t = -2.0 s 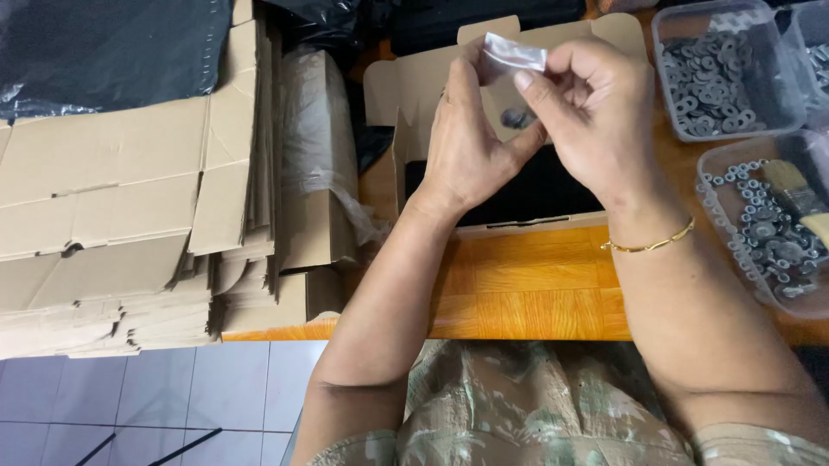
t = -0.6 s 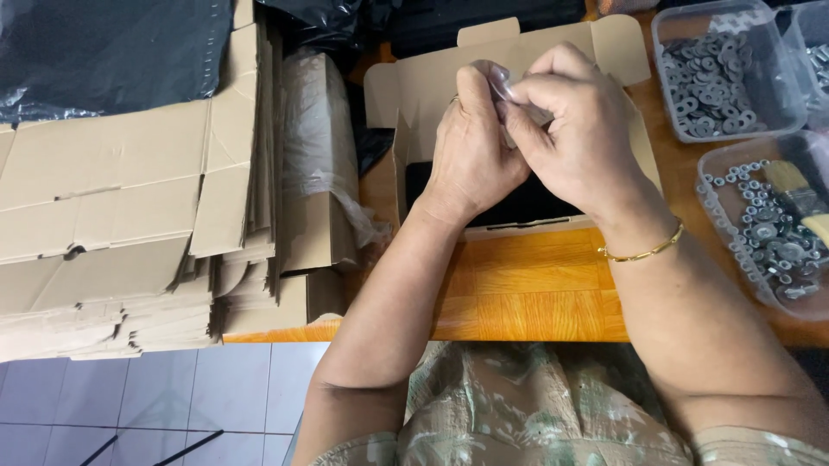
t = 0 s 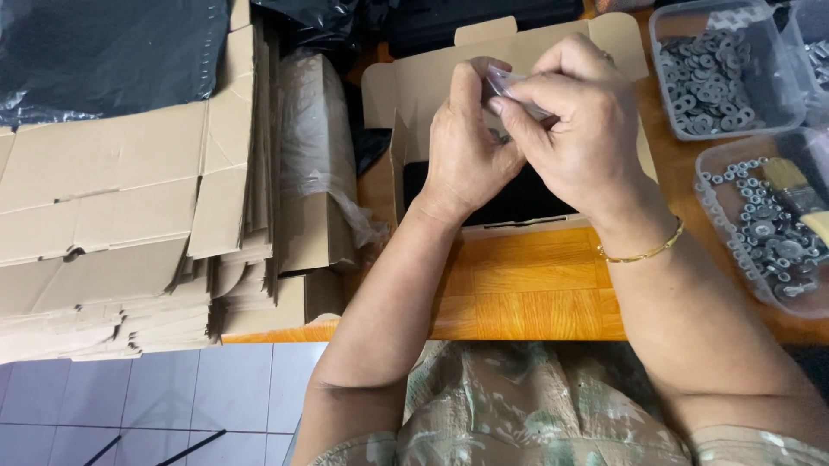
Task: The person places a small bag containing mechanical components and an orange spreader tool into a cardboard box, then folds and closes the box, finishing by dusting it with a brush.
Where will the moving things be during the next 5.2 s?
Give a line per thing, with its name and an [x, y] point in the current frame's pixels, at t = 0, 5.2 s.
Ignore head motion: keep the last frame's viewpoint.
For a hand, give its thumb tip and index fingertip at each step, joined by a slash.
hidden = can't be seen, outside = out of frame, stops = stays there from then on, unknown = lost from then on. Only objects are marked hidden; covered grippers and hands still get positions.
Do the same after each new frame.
small clear zip bag with metal parts: [499, 96] [518, 108]
left hand: [531, 119]/[501, 77] [541, 121]/[502, 99]

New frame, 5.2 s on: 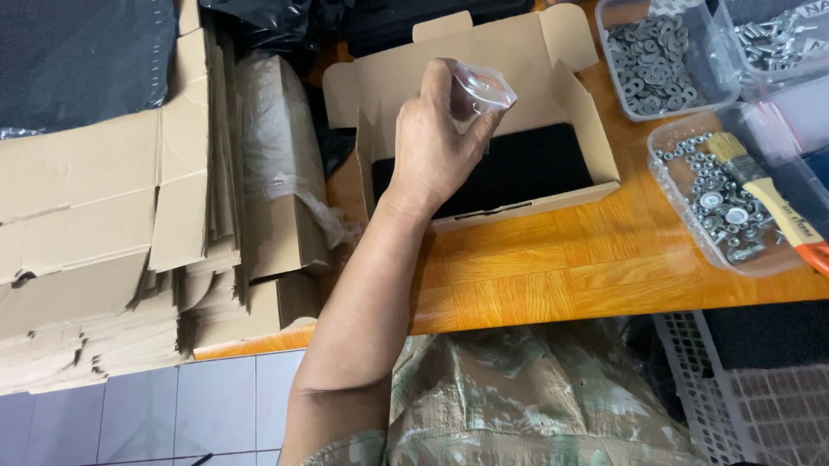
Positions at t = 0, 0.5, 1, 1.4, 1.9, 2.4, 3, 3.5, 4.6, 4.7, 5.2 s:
small clear zip bag with metal parts: [479, 97] [480, 96] [485, 93] [485, 91] [484, 86] [485, 84] [486, 87] [480, 97] [483, 110] [486, 97] [500, 89]
white NAWRI sticker: hidden hidden [751, 113] [593, 115] [571, 91] [573, 26] [511, 57] [495, 83] [480, 108] [485, 97] [499, 87]
left hand: [502, 108]/[463, 89] [501, 107]/[462, 86] [504, 109]/[468, 84] [505, 110]/[466, 84] [502, 107]/[465, 74] [499, 107]/[461, 74] [500, 106]/[462, 76] [505, 106]/[470, 86] [520, 115]/[473, 64] [511, 108]/[484, 72] [496, 108]/[500, 104]

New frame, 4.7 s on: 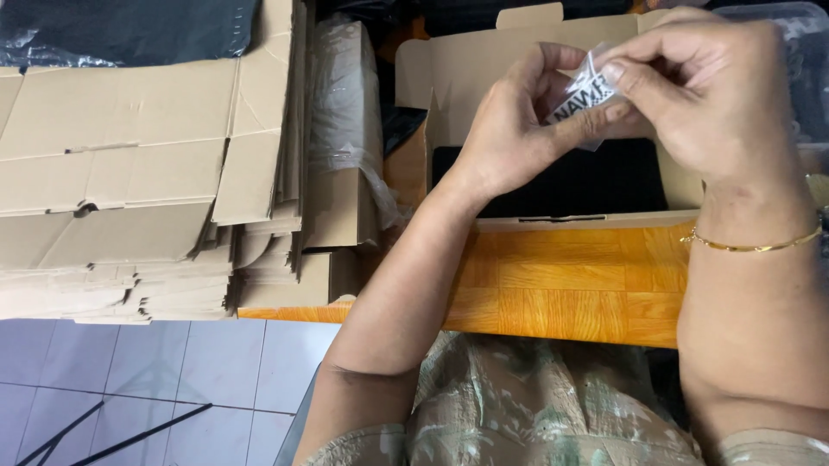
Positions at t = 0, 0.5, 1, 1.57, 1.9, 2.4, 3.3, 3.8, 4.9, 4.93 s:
small clear zip bag with metal parts: [586, 98] [599, 92] [611, 88] [608, 100] [603, 102] [619, 91] [612, 71] [615, 92] [598, 84] [595, 87]
white NAWRI sticker: [584, 98] [598, 90] [604, 91] [600, 102] [596, 104] [612, 91] [603, 69] [606, 94] [588, 95] [583, 99]
left hand: [619, 114]/[589, 71] [592, 112]/[593, 108] [588, 150]/[599, 113] [599, 142]/[606, 125] [606, 149]/[604, 132] [588, 144]/[599, 124] [571, 121]/[581, 88] [604, 132]/[597, 110] [597, 100]/[587, 113] [596, 97]/[592, 103]
right hand: [601, 58]/[601, 53] [618, 46]/[615, 48] [617, 64]/[615, 37] [606, 68]/[601, 61] [594, 67]/[595, 72] [626, 39]/[628, 43] [629, 46]/[624, 28] [623, 66]/[606, 53] [622, 47]/[642, 64] [621, 50]/[639, 66]

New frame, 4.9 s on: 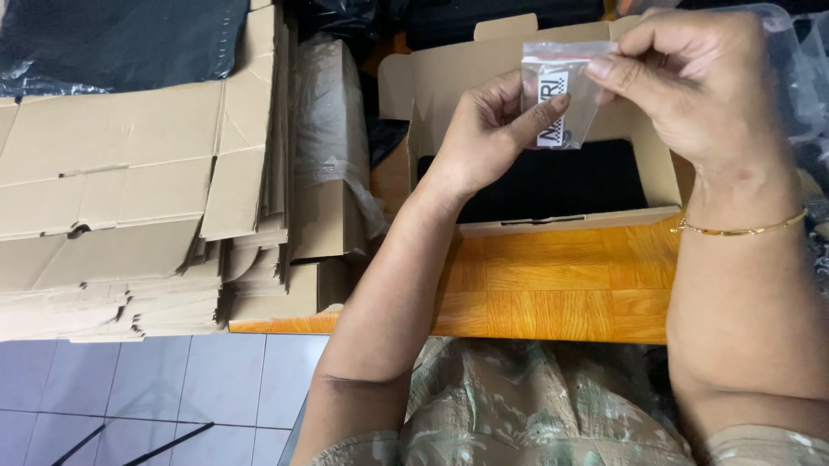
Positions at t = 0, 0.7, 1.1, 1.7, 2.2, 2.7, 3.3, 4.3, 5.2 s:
small clear zip bag with metal parts: [562, 95] [547, 100] [549, 104] [546, 111] [549, 119] [547, 120] [568, 99] [548, 125] [540, 164]
white NAWRI sticker: [552, 106] [538, 115] [537, 119] [536, 123] [539, 132] [537, 136] [557, 103] [540, 129] [534, 165]
left hand: [563, 104]/[561, 109] [541, 84]/[548, 80] [543, 82]/[545, 85] [548, 91]/[543, 103] [547, 88]/[546, 91] [546, 82]/[543, 93] [557, 124]/[550, 113] [516, 145]/[521, 107] [490, 162]/[521, 142]
right hand: [584, 59]/[602, 73] [570, 76]/[582, 69] [557, 98]/[566, 73] [549, 98]/[561, 97] [552, 94]/[556, 85] [547, 96]/[552, 96] [588, 63]/[580, 58] [571, 129]/[564, 68] [570, 158]/[566, 152]

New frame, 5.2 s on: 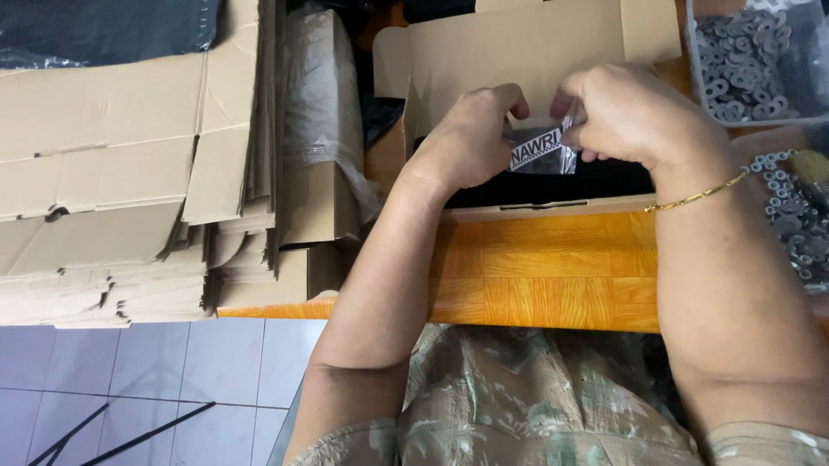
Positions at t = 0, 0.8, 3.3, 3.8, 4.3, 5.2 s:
left hand: [489, 145]/[522, 124] [491, 158]/[506, 149] [539, 117]/[525, 78] [543, 118]/[529, 77] [563, 86]/[552, 55] [492, 168]/[519, 169]
right hand: [573, 142]/[569, 136] [562, 155]/[549, 148] unknown

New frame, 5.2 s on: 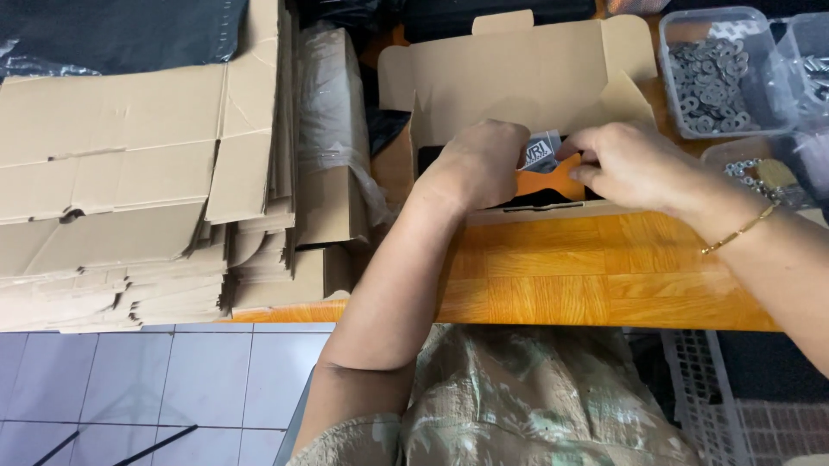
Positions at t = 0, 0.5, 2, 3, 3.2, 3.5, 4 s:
left hand: [490, 173]/[515, 174] [494, 171]/[507, 168] [470, 103]/[439, 73] [467, 111]/[452, 123] [475, 119]/[458, 127] [490, 133]/[463, 130] [489, 64]/[469, 32]
right hand: [574, 175]/[554, 160] [575, 175]/[566, 164] [659, 103]/[681, 122] [617, 107]/[622, 124] [611, 108]/[622, 133] [605, 107]/[620, 94] [571, 130]/[586, 94]

